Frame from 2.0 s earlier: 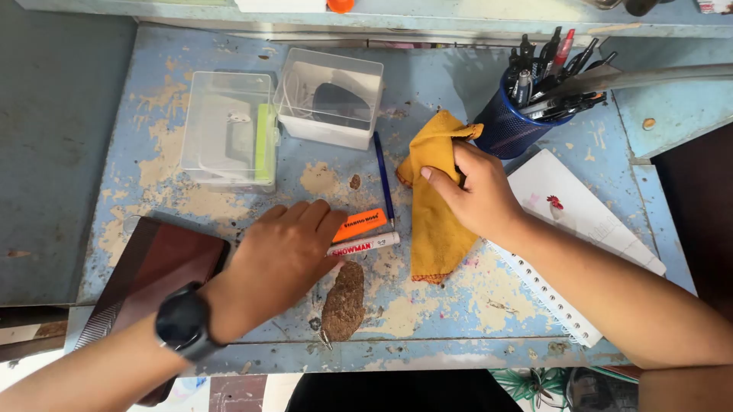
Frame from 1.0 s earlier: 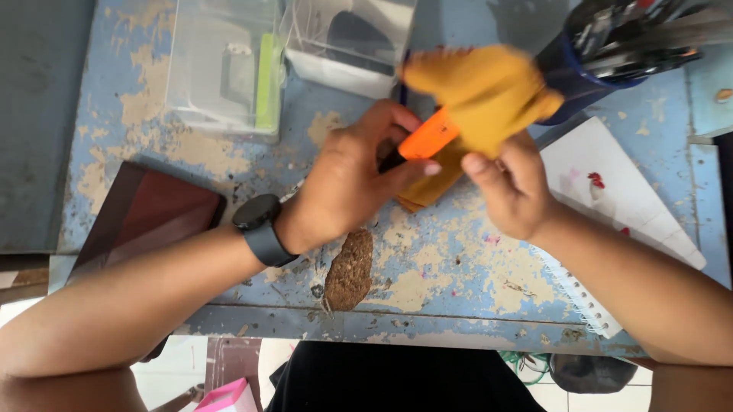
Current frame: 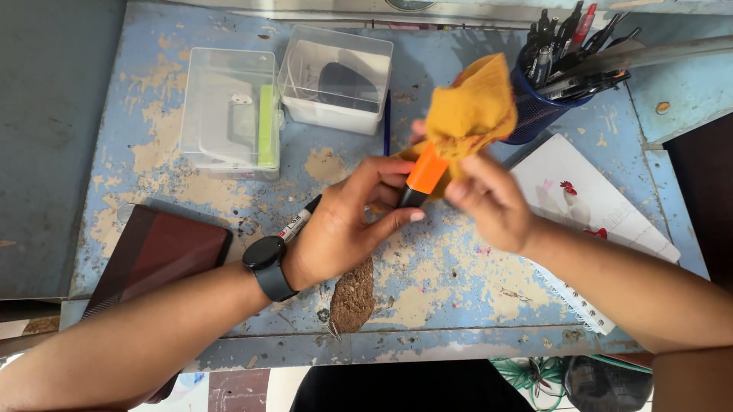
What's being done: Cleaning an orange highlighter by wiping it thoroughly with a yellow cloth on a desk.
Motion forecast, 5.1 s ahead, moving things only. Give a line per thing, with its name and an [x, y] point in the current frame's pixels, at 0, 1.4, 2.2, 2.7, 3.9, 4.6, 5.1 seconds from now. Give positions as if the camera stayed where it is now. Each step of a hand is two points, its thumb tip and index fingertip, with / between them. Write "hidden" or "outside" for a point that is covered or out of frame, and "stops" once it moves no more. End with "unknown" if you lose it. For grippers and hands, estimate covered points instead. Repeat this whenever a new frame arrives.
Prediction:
orange highlighter: [425, 175] [467, 127] [437, 179] [439, 170] [422, 168] [404, 149] [427, 209]
yellow cloth: [472, 112] [456, 159] [433, 156] [448, 152] [438, 194] [439, 191] [425, 198]
left hand: [418, 218]/[411, 168] [398, 192]/[406, 155] [392, 175]/[386, 154] [391, 176]/[379, 152] [390, 173]/[376, 137] [369, 152]/[352, 122] [406, 209]/[394, 167]
right hand: [450, 186]/[425, 136] [427, 226]/[397, 184] [447, 203]/[437, 166] [452, 183]/[453, 160] [443, 189]/[435, 150] [442, 184]/[437, 139] [424, 227]/[409, 209]

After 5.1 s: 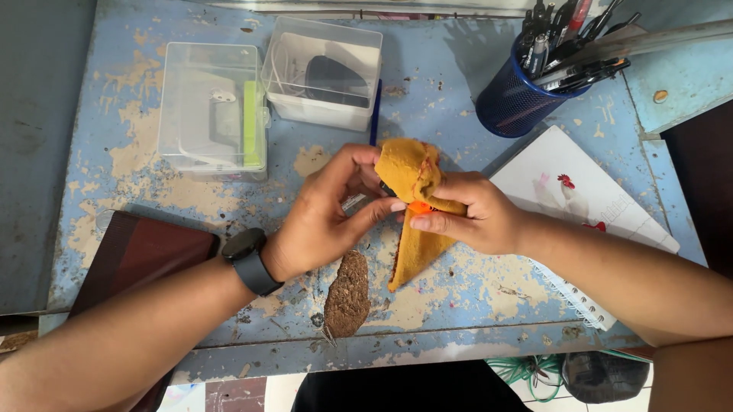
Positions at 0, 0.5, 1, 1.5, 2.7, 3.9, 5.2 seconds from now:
orange highlighter: [419, 206] [402, 146] [429, 166] [433, 161] [445, 129] [436, 170] [388, 184]
yellow cloth: [417, 195] [432, 174] [451, 132] [436, 185] [432, 171] [459, 143] [439, 227]
left hand: [397, 208]/[384, 164] [364, 157]/[340, 130] [402, 208]/[384, 181] [401, 202]/[384, 184] [385, 206]/[374, 190] [398, 205]/[383, 183] [389, 206]/[386, 166]
right hand: [417, 224]/[401, 206] [438, 176]/[425, 131] [452, 200]/[470, 97] [450, 190]/[431, 131] [416, 233]/[418, 226] [456, 218]/[448, 129] [438, 198]/[432, 196]

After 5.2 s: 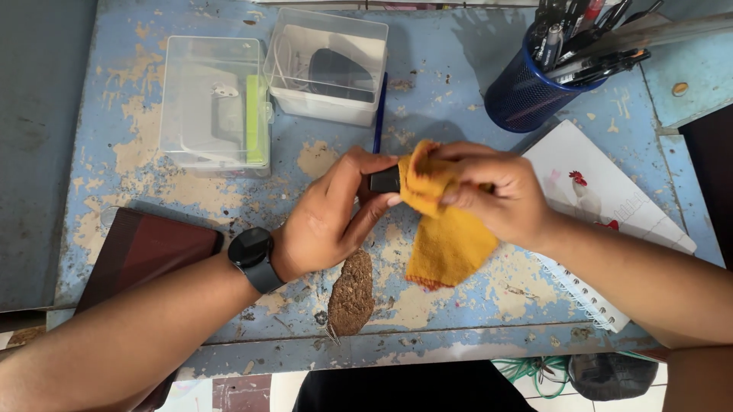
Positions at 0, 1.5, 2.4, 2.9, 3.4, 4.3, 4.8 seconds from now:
orange highlighter: [392, 180] [437, 179] [412, 173] [417, 171] [419, 163] [410, 202] [398, 200]
yellow cloth: [444, 223] [430, 217] [438, 197] [438, 197] [464, 173] [435, 190] [421, 221]
left hand: [392, 202]/[389, 161] [413, 225]/[386, 189] [400, 200]/[377, 181] [401, 201]/[384, 185] [400, 198]/[379, 183] [398, 227]/[394, 204] [396, 216]/[392, 197]
right hand: [443, 194]/[437, 192] [462, 197]/[434, 157] [450, 200]/[439, 159] [444, 178]/[429, 162] [475, 151]/[483, 108] [450, 199]/[445, 170] [433, 209]/[435, 188]

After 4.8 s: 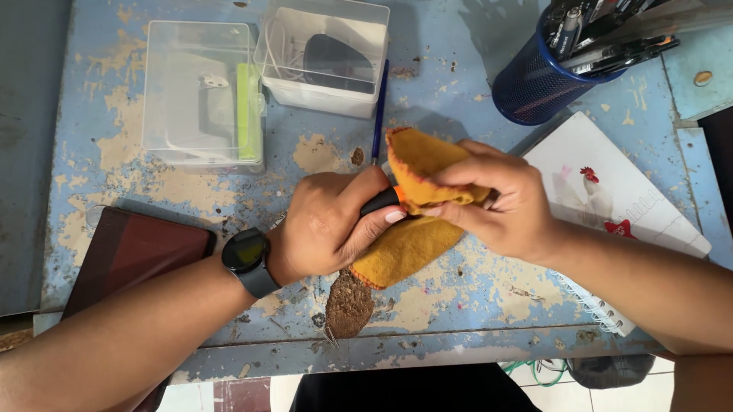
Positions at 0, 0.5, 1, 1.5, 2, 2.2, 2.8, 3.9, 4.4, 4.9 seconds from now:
orange highlighter: [397, 197] [414, 202] [422, 191] [401, 197] [425, 189] [426, 180] [396, 196] [421, 213] [408, 183] [408, 209]
yellow cloth: [421, 217] [437, 224] [447, 221] [434, 229] [451, 218] [453, 214] [437, 206] [445, 230] [449, 216] [437, 236]
left hand: [396, 214]/[391, 193] [411, 222]/[396, 198] [404, 213]/[386, 193] [399, 211]/[386, 192] [416, 212]/[393, 184] [412, 204]/[393, 175] [410, 214]/[373, 196] [418, 239]/[386, 206] [384, 186]/[359, 186] [411, 228]/[380, 208]
right hand: [435, 206]/[437, 183] [437, 203]/[439, 185] [471, 171]/[466, 164] [426, 215]/[433, 177] [453, 174]/[462, 184] [474, 159]/[454, 157] [428, 215]/[434, 176] [445, 223]/[466, 214] [456, 191]/[454, 150] [433, 224]/[416, 180]

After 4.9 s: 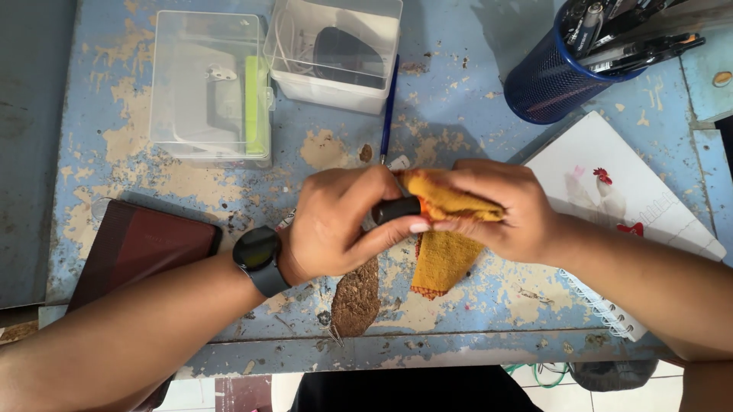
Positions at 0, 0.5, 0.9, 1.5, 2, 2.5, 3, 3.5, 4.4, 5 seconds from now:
orange highlighter: [419, 207] [422, 208] [435, 198] [442, 187] [433, 175] [438, 183] [438, 187] [436, 187] [444, 184] [440, 190]
yellow cloth: [447, 235] [447, 236] [460, 222] [474, 218] [469, 214] [472, 214] [469, 219] [465, 218] [478, 208] [472, 217]
left hand: [423, 226]/[391, 205] [424, 228]/[396, 207] [423, 226]/[405, 194] [424, 218]/[402, 189] [419, 201]/[393, 177] [424, 214]/[400, 188] [424, 219]/[403, 190] [421, 215]/[399, 189] [425, 221]/[401, 193] [423, 222]/[400, 194]
right hand: [443, 223]/[427, 178] [441, 223]/[429, 184] [471, 182]/[456, 178] [497, 140]/[476, 171] [476, 173]/[471, 155] [481, 177]/[498, 190] [490, 171]/[479, 172] [468, 189]/[466, 177] [501, 168]/[499, 152] [477, 192]/[482, 152]

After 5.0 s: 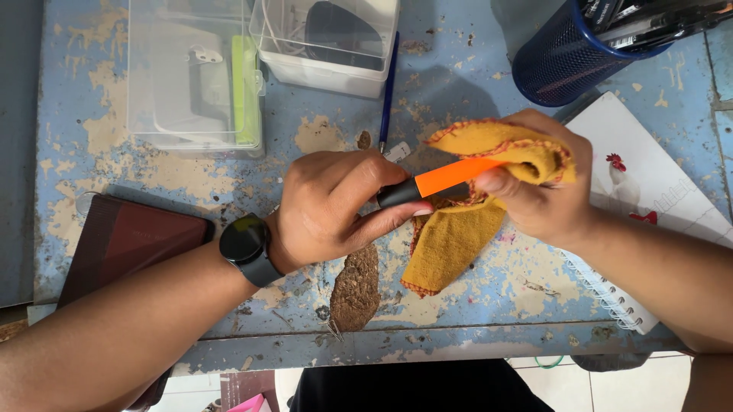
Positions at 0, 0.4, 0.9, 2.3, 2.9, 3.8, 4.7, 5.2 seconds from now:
orange highlighter: [442, 179] [445, 176] [441, 175] [438, 166] [439, 172] [443, 171] [444, 161] [443, 162]
yellow cloth: [475, 206] [483, 197] [475, 200] [481, 199] [462, 211] [483, 201] [490, 196] [483, 196]
left hand: [423, 213]/[399, 183] [425, 212]/[399, 183] [424, 208]/[398, 184] [419, 198]/[395, 173] [419, 201]/[396, 176] [421, 205]/[394, 179] [420, 197]/[397, 167] [423, 198]/[395, 169]
right hand: [481, 179]/[486, 136] [511, 154]/[504, 129] [486, 168]/[487, 135] [500, 150]/[490, 133] [456, 184]/[460, 156] [503, 168]/[490, 145] [526, 132]/[510, 115] [511, 141]/[491, 129]

